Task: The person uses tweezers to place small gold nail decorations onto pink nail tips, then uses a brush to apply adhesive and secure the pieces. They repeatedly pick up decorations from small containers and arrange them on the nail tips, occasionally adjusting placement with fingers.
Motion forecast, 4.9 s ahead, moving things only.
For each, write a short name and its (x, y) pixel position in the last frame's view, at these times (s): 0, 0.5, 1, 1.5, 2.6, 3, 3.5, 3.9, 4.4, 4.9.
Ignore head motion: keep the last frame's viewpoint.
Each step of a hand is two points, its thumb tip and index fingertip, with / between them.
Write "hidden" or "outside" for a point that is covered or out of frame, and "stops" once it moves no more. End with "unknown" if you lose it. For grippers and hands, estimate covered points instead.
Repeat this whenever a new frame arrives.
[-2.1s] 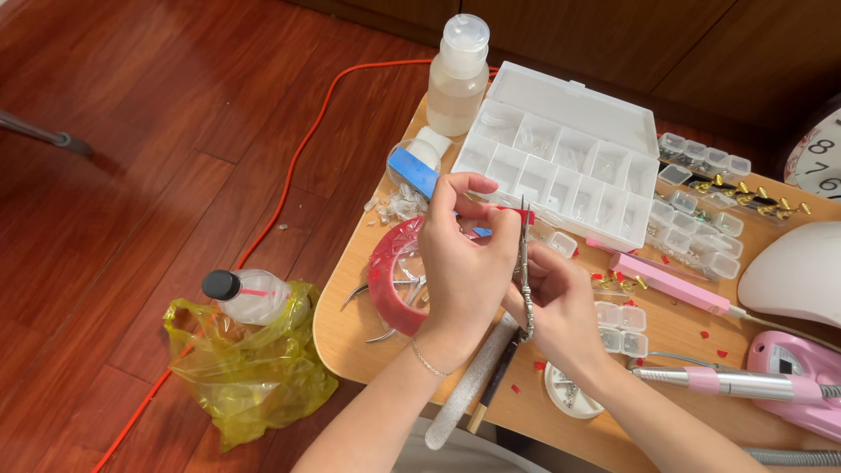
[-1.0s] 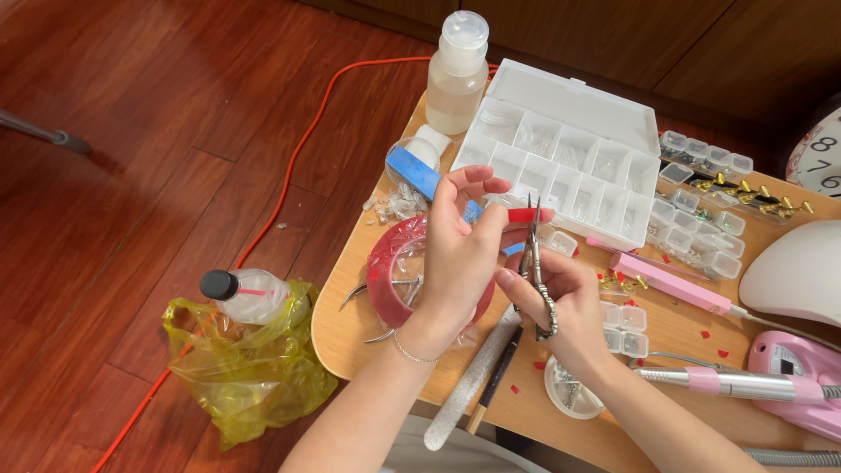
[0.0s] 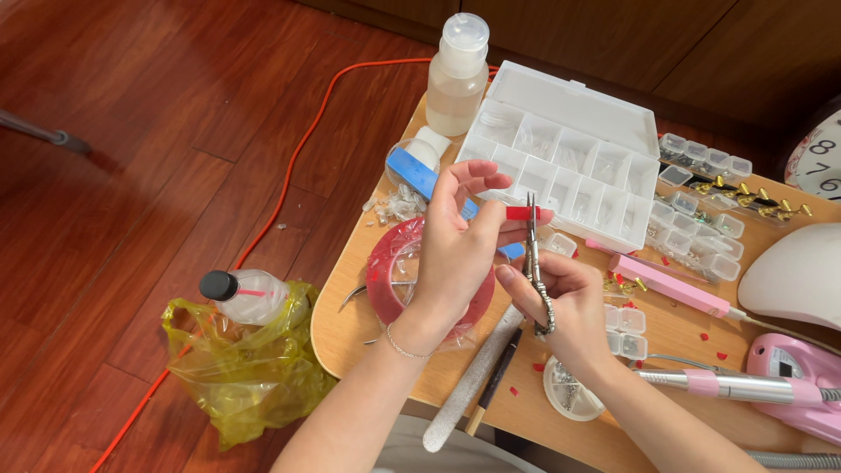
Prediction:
ornate silver scissors: (534, 265) (533, 265) (532, 263) (537, 262) (546, 250) (556, 256) (564, 273) (582, 269) (581, 268) (555, 242)
strip of red tape: (520, 213) (519, 213) (516, 213) (517, 210) (489, 223) (489, 239) (483, 270) (465, 281) (445, 253) (532, 282)
tiny red tape snippet: hidden hidden hidden hidden (506, 211) (510, 224) (510, 256) (512, 248) (514, 237) (516, 226)
left hand: (496, 216)/(493, 167) (496, 217)/(495, 166) (494, 216)/(495, 166) (497, 215)/(492, 170) (474, 226)/(473, 210) (473, 240)/(462, 235) (467, 269)/(459, 266) (454, 273)/(457, 267) (435, 245)/(445, 212) (523, 269)/(560, 308)
right hand: (495, 271)/(504, 277) (497, 272)/(501, 278) (498, 272)/(502, 280) (497, 273)/(507, 276) (545, 257)/(552, 249) (593, 266)/(554, 245) (553, 291)/(561, 281) (621, 272)/(587, 283) (554, 302)/(593, 306) (544, 284)/(559, 251)

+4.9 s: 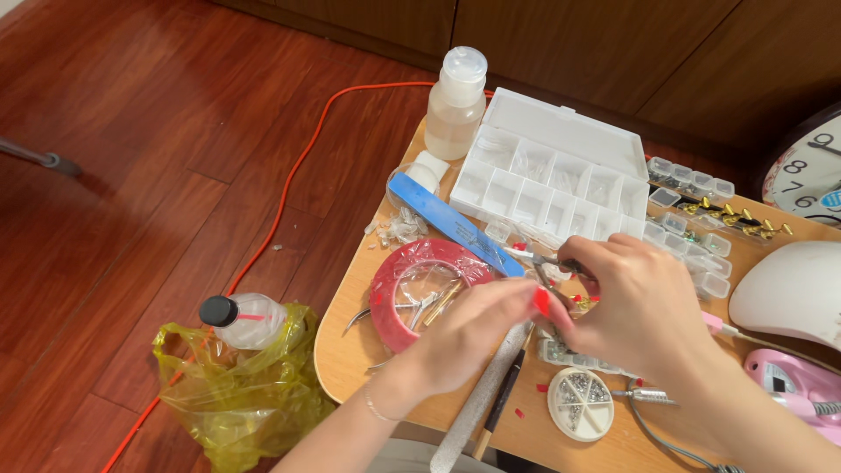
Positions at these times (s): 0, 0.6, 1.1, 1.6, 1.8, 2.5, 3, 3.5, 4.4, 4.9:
ornate silver scissors: (557, 261) (527, 257) (534, 259) (495, 279) (445, 255) (444, 265) stops
strip of red tape: (541, 302) (516, 288) (522, 287) (463, 277) (469, 286) (499, 337) (651, 365) (643, 372) (637, 369) (630, 367)
tiny red tape snippet: (519, 246) (544, 225) (551, 234) hidden hidden hidden hidden hidden hidden hidden
left hand: (534, 290)/(569, 326) (504, 275)/(509, 312) (518, 266)/(498, 314) (466, 266)/(456, 322) (456, 266)/(431, 315) (494, 324)/(457, 301) (654, 352)/(649, 312) (640, 354)/(639, 321) (638, 361)/(630, 321) (632, 357)/(626, 320)
right hand: (548, 302)/(561, 269) (600, 240)/(593, 220) (559, 242)/(558, 236) (673, 210)/(678, 212) (667, 212)/(662, 196) (668, 300)/(654, 291) (671, 290)/(662, 284) (658, 301)/(656, 285) (639, 296)/(643, 285) (638, 293)/(640, 287)

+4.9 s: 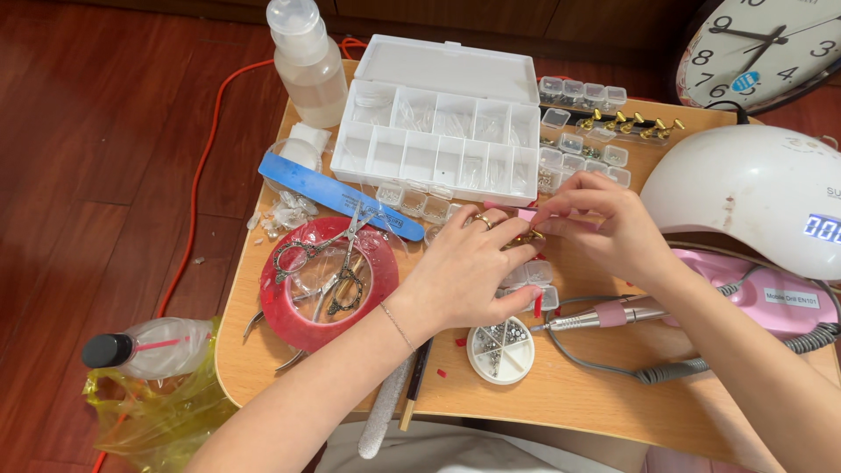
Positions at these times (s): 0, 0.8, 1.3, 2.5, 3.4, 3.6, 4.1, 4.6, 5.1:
strip of red tape: (537, 304) (556, 292) (557, 284) (559, 281) (557, 301) (557, 285) (488, 248) (410, 233) (431, 242)
left hand: (536, 294)/(529, 258) (555, 276)/(529, 251) (551, 267)/(532, 253) (552, 267)/(534, 257) (551, 288)/(539, 263) (545, 275)/(537, 255) (471, 233)/(471, 199) (392, 220)/(369, 185) (400, 250)/(379, 202)
right hand: (538, 226)/(539, 220) (546, 230)/(532, 218) (558, 232)/(538, 229) (554, 222)/(560, 231) (547, 238)/(536, 228) (541, 245)/(538, 235) (544, 218)/(534, 216) (434, 263)/(421, 228) (452, 250)/(455, 247)

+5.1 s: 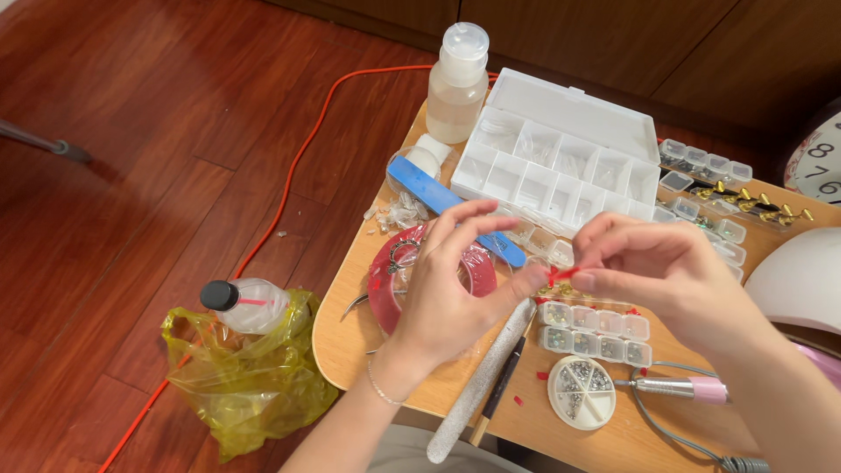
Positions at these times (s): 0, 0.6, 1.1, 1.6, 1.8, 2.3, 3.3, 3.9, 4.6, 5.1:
strip of red tape: (562, 273) (578, 257) (457, 226) (433, 229) (434, 233) (445, 240) hidden hidden (452, 238) (452, 238)
pink tweezers: (631, 263) (631, 263) (631, 263) (631, 263) (631, 263) (631, 263) (631, 263) (631, 263) (690, 263) (747, 219)
gold nail tip stand: (537, 290) (537, 290) (537, 290) (537, 290) (537, 290) (537, 290) (537, 290) (537, 290) (555, 285) (555, 285)
left hand: (542, 275)/(519, 225) (393, 269)/(365, 288) (429, 271)/(408, 223) (436, 266)/(429, 243) (438, 265)/(428, 245) (436, 263)/(428, 249) (554, 268)/(548, 270) (568, 256)/(561, 258) (552, 291)/(551, 274) (550, 288)/(552, 283)
right hand: (576, 285)/(580, 283) (590, 273)/(592, 268) (458, 231)/(458, 220) (449, 234)/(444, 226) (451, 240)/(451, 235) (464, 247)/(454, 253) (683, 275)/(667, 289) (692, 271)/(677, 269) (695, 270)/(702, 271) (752, 216)/(702, 220)

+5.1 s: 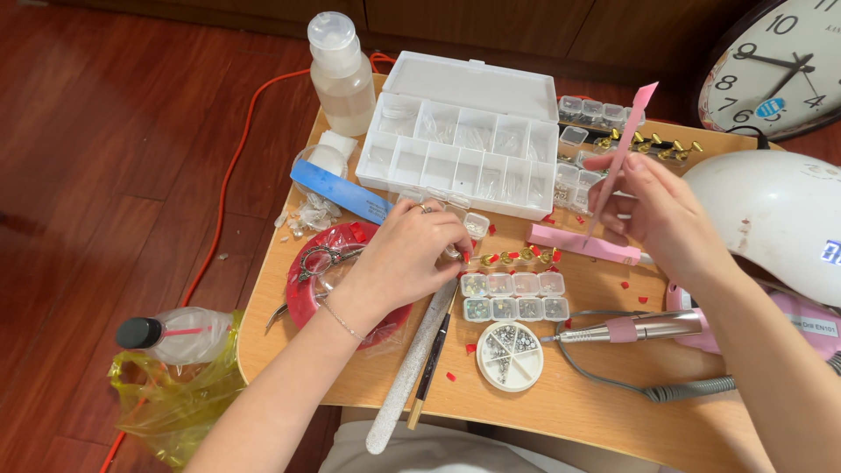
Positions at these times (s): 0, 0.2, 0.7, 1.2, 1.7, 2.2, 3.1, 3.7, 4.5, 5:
pink tweezers: (616, 164) (603, 168) (604, 167) (662, 181) (649, 199) (638, 216) (635, 218) (623, 213) (641, 222) (630, 229)
gold nail tip stand: (465, 260) (462, 261) (468, 248) (529, 213) (521, 219) (519, 219) (519, 220) (521, 226) (528, 248) (528, 249)
left hand: (463, 264)/(463, 258) (458, 262)/(457, 254) (465, 249)/(469, 240) (521, 210)/(523, 203) (514, 218)/(515, 214) (515, 224)/(515, 222) (515, 229)/(512, 229) (517, 237)/(513, 239) (522, 252)/(532, 240) (532, 257)/(527, 242)
right hand: (624, 160)/(586, 172) (583, 197)/(571, 173) (584, 186)/(581, 181) (625, 201)/(629, 191) (632, 194)/(629, 196) (597, 227)/(592, 204) (595, 224)/(587, 217) (606, 215)/(590, 214) (607, 231)/(596, 222) (591, 236)/(578, 231)

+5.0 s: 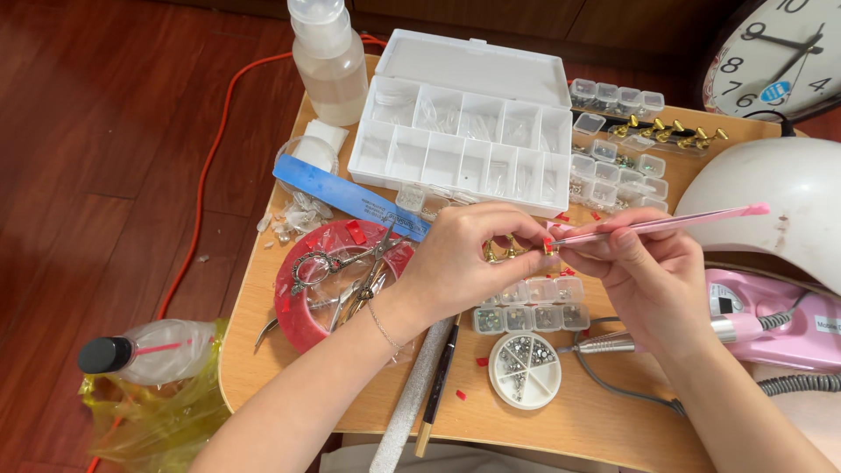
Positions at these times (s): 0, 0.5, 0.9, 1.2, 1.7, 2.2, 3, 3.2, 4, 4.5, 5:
pink tweezers: (661, 225) (655, 227) (653, 227) (653, 226) (643, 226) (644, 226) (653, 227) (658, 226) (659, 233) (653, 229) (656, 236)
left hand: (555, 261)/(549, 243) (542, 261)/(546, 247) (541, 265)/(546, 250) (543, 266)/(546, 252) (544, 271)/(543, 257) (541, 268)/(542, 255) (536, 266)/(565, 264) (536, 254)/(559, 259) (537, 253)/(552, 268) (533, 254)/(552, 273) (541, 250)/(558, 265)

